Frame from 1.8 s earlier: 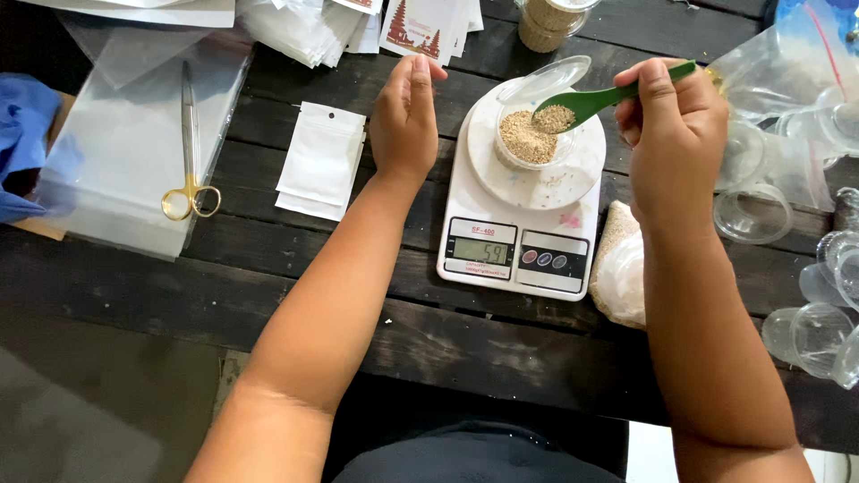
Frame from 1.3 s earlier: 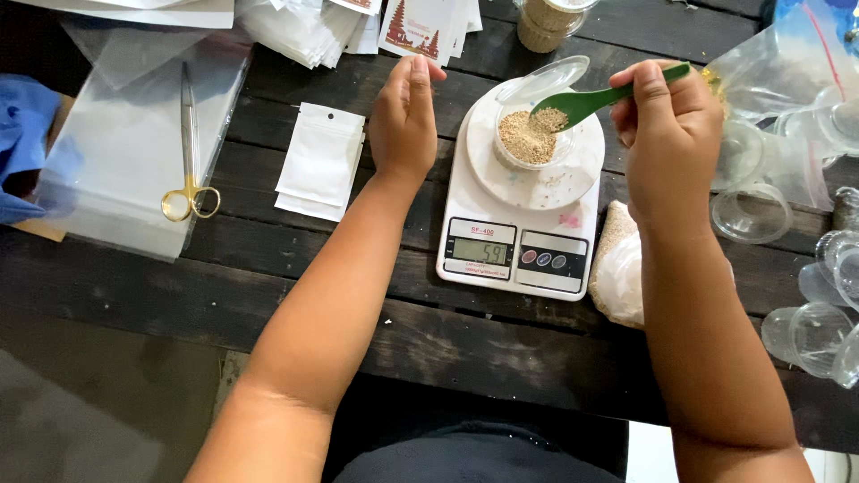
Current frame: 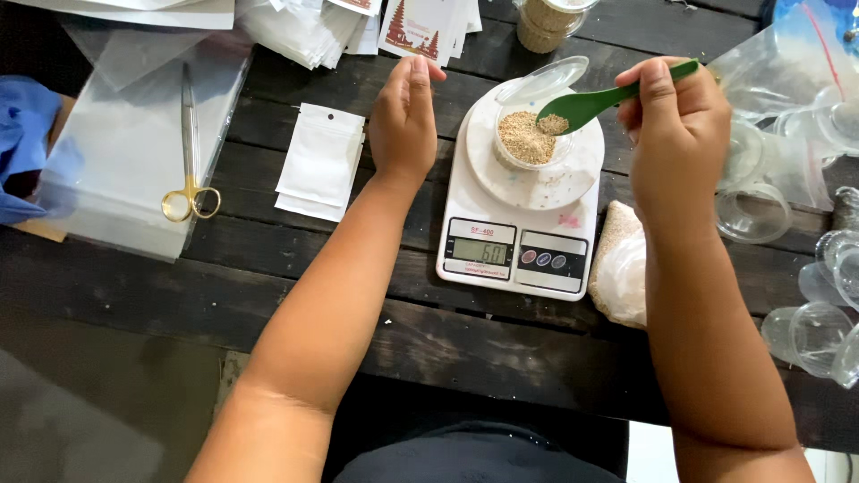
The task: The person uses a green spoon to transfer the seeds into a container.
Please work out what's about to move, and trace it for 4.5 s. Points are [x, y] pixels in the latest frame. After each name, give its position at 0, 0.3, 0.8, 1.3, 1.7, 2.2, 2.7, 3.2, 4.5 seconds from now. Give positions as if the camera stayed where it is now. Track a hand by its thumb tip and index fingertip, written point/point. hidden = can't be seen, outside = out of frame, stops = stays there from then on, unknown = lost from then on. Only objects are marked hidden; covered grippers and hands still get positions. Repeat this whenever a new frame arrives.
green plastic spoon: [599, 101] [594, 102] [578, 112] [567, 104] [566, 103] [592, 95] [707, 154] [703, 276] [714, 286]
right hand: [654, 63]/[623, 83] [649, 62]/[619, 86] [622, 75]/[596, 94] [603, 78]/[580, 94] [601, 80]/[580, 94] [630, 68]/[608, 82] [792, 124]/[757, 135] [742, 276]/[720, 275] [759, 277]/[732, 278]

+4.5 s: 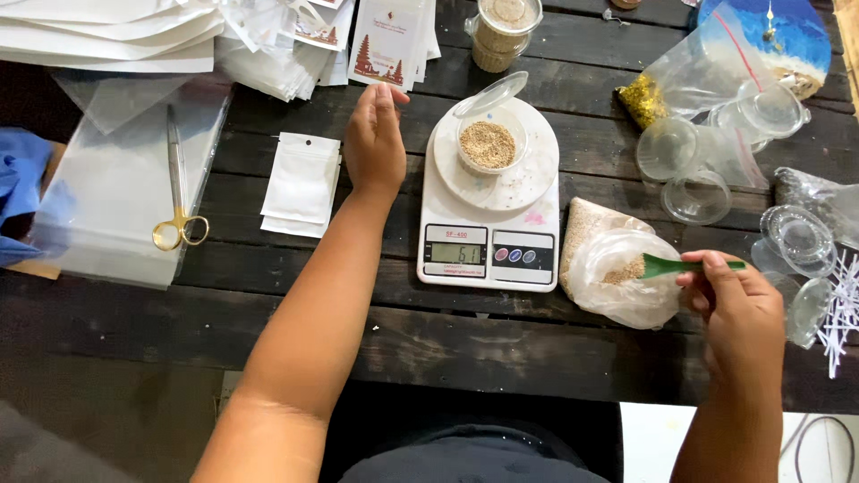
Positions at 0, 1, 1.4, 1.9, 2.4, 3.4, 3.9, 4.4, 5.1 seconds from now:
green plastic spoon: [674, 267] [715, 274] [712, 193] [553, 114] [547, 111] [547, 106] [548, 105] [538, 106] [568, 105]
right hand: [710, 254]/[688, 258] [759, 264]/[744, 274] [766, 176]/[758, 185] [593, 83]/[571, 100] [582, 79]/[562, 96] [585, 77]/[562, 95] [586, 75]/[564, 91] [567, 83]/[552, 95] [614, 75]/[591, 90]

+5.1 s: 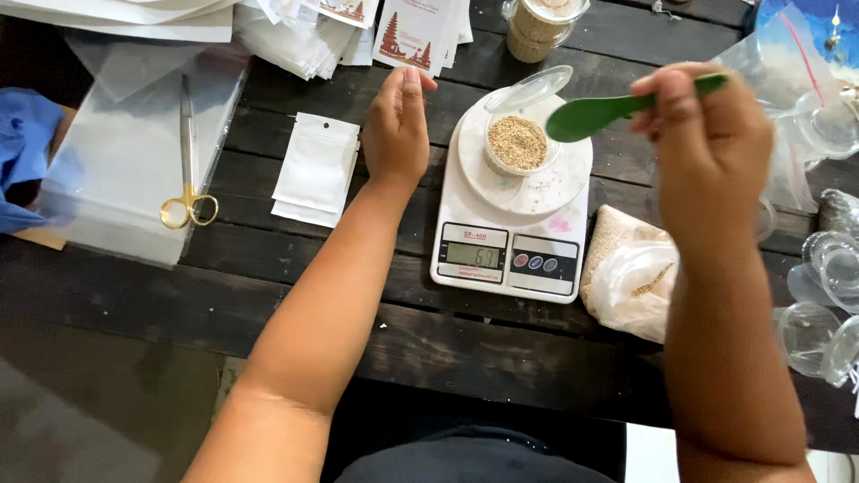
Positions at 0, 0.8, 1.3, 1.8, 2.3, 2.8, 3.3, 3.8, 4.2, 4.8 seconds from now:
green plastic spoon: [615, 107] [689, 276] [692, 292] [723, 297] [736, 301] [699, 190] [592, 105] [587, 107] [593, 106] [600, 104]
right hand: [672, 78]/[643, 93] [725, 276]/[706, 273] [730, 282]/[704, 283] [771, 290]/[742, 293] [791, 297]/[764, 299] [756, 173]/[744, 180] [640, 73]/[613, 91] [632, 73]/[608, 91] [638, 72]/[612, 91] [650, 69]/[624, 88]

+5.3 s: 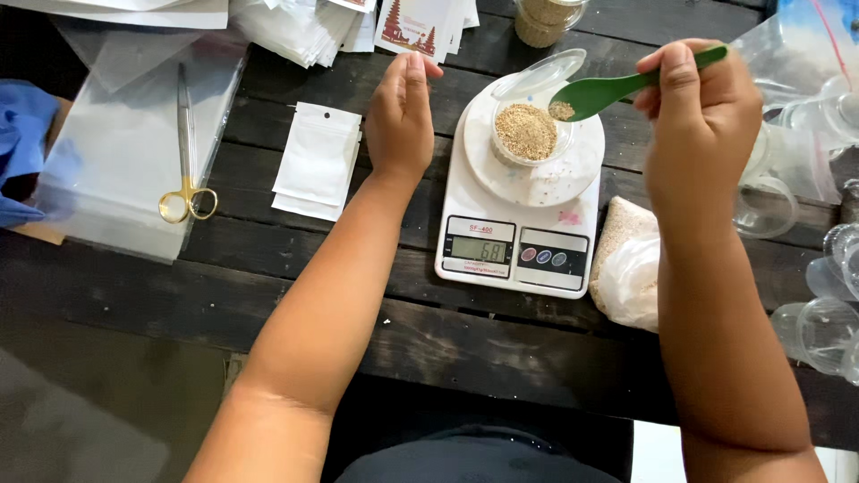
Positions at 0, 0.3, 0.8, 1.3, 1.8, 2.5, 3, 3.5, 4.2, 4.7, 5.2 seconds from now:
green plastic spoon: [620, 87] [623, 85] [568, 106] [576, 97] [566, 110] [584, 106] [581, 94] [612, 84] [746, 270] [705, 275] [690, 276]
right hand: [679, 47]/[648, 68] [676, 47]/[646, 68] [601, 75]/[582, 93] [606, 70]/[588, 85] [598, 79]/[579, 108] [611, 73]/[591, 95] [615, 70]/[592, 87] [651, 59]/[630, 69] [821, 260]/[776, 266] [735, 272]/[715, 270] [716, 259]/[685, 269]

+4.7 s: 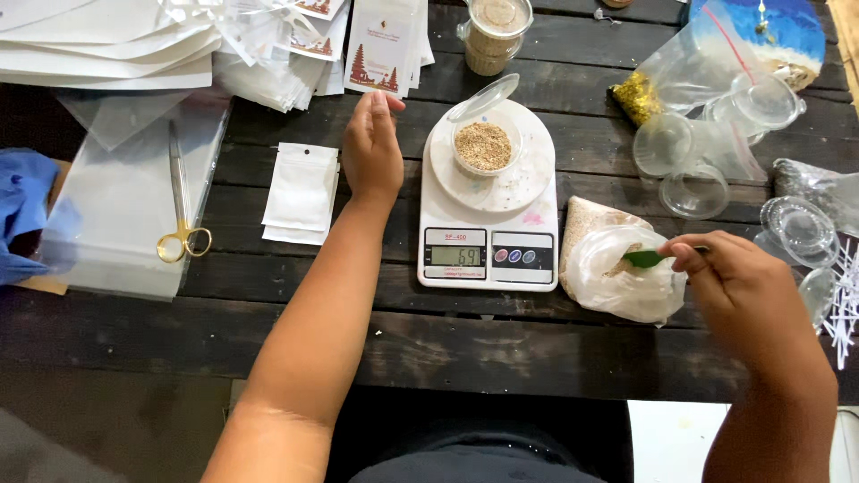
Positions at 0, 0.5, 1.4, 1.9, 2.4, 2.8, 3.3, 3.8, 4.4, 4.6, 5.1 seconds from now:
green plastic spoon: [658, 256] [647, 260] [689, 260] [694, 263] [677, 187] [540, 117] [534, 112] [535, 110] [545, 105] stops
right hand: [680, 250]/[666, 251] [666, 241]/[642, 254] [732, 245]/[713, 253] [742, 249]/[723, 258] [730, 163]/[720, 179] [581, 81]/[560, 101] [567, 76]/[547, 97] [573, 73]/[552, 93] [584, 67]/[561, 89] stops

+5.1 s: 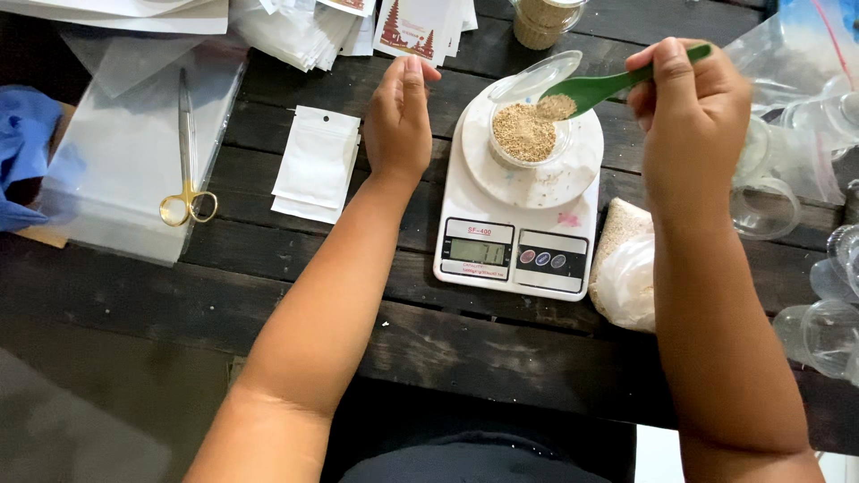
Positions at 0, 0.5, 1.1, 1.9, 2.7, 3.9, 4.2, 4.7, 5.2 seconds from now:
green plastic spoon: [609, 86] [584, 91] [584, 93] [613, 84] [756, 244] [700, 285] [729, 292] [739, 293] [734, 218]
right hand: [669, 43]/[633, 69] [634, 56]/[602, 76] [639, 53]/[605, 76] [661, 45]/[626, 73] outside/[806, 224] [742, 278]/[711, 277] [780, 284]/[752, 288] [797, 286]/[772, 293] [802, 201]/[781, 213]

